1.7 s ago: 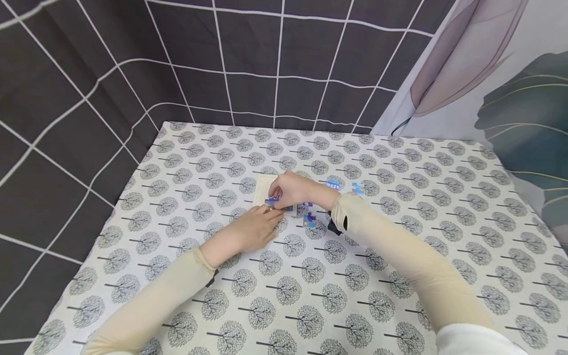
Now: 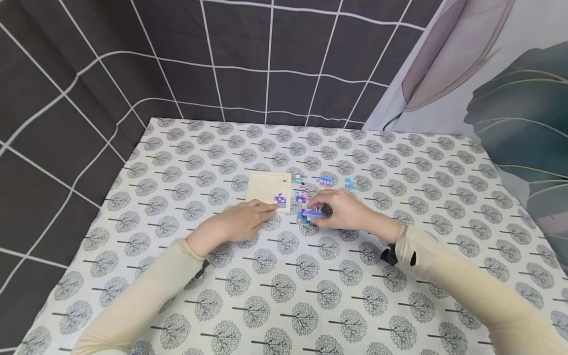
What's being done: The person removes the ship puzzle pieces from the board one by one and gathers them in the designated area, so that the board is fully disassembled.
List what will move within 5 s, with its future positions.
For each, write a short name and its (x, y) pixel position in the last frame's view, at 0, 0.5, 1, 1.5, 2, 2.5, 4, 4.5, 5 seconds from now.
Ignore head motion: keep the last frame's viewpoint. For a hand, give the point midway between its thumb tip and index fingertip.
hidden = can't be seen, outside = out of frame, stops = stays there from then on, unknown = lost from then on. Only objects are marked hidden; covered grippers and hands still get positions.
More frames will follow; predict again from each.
blue-violet puzzle piece: (312, 213) (328, 215) (333, 221) (331, 220) stops
right hand: (315, 217) (328, 219) (335, 223) (330, 223) (330, 220) (331, 209) (283, 198) (281, 203) (282, 204)

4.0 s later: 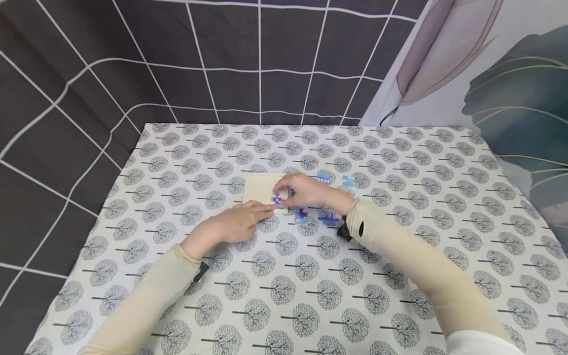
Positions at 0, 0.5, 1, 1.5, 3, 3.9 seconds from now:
purple and light blue puzzle piece: (278, 201) (278, 200) (277, 200) (277, 200) (285, 199) (313, 210)
right hand: (280, 199) (278, 204) (279, 204) (279, 204) (284, 203) (317, 212)

